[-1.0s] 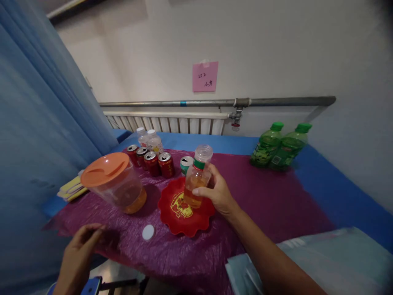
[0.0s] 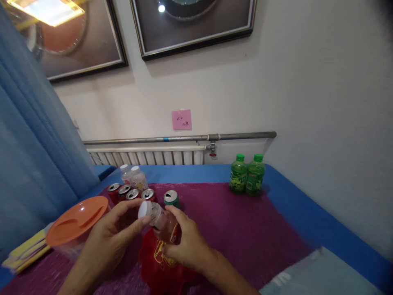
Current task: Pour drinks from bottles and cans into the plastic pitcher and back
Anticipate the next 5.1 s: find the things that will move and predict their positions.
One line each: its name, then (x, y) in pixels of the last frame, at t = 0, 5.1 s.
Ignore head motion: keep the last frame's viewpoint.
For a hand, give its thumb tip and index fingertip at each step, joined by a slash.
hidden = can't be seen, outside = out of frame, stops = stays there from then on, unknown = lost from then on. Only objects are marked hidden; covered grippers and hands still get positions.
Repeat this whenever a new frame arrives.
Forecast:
clear tea bottle with green neck band: (165, 225) (222, 175)
white cap of yellow-label bottle: (135, 169) (125, 169)
right hand: (164, 248)/(164, 207) (131, 183)/(136, 173)

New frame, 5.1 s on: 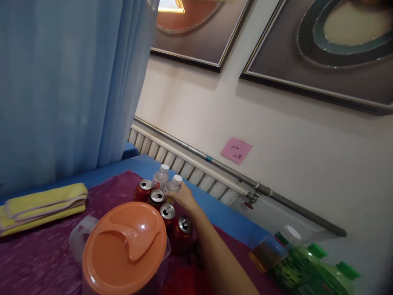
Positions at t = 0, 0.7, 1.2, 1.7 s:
bottle with white and yellow fruit label: (173, 189) outside outside outside
white cap of yellow-label bottle: (177, 179) (330, 256) outside outside
right hand: (166, 193)/(173, 182) outside/(284, 253) unknown

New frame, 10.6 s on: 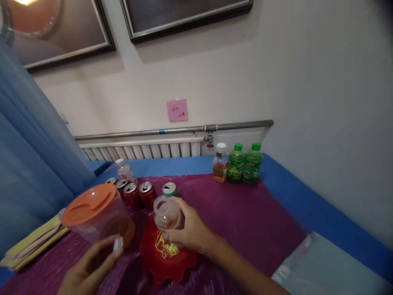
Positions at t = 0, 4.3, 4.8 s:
bottle with white and yellow fruit label: (168, 217) (206, 168) (206, 168)
white cap of yellow-label bottle: (118, 245) (205, 153) (205, 153)
right hand: (164, 239)/(164, 204) (122, 171)/(117, 162) (123, 161)/(119, 158)

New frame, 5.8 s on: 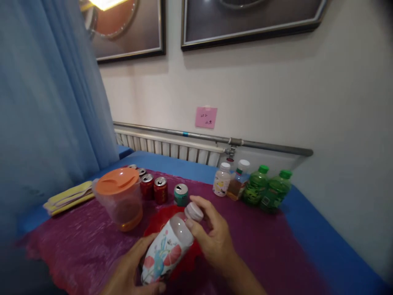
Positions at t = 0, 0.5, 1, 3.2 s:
bottle with pink grapefruit label: (169, 248) (178, 236) (163, 257) (171, 219)
white cap of grapefruit-label bottle: (194, 212) (163, 217) hidden (130, 256)
right hand: (189, 220)/(191, 197) (173, 277)/(168, 222) (170, 291)/(163, 247) (169, 240)/(170, 205)

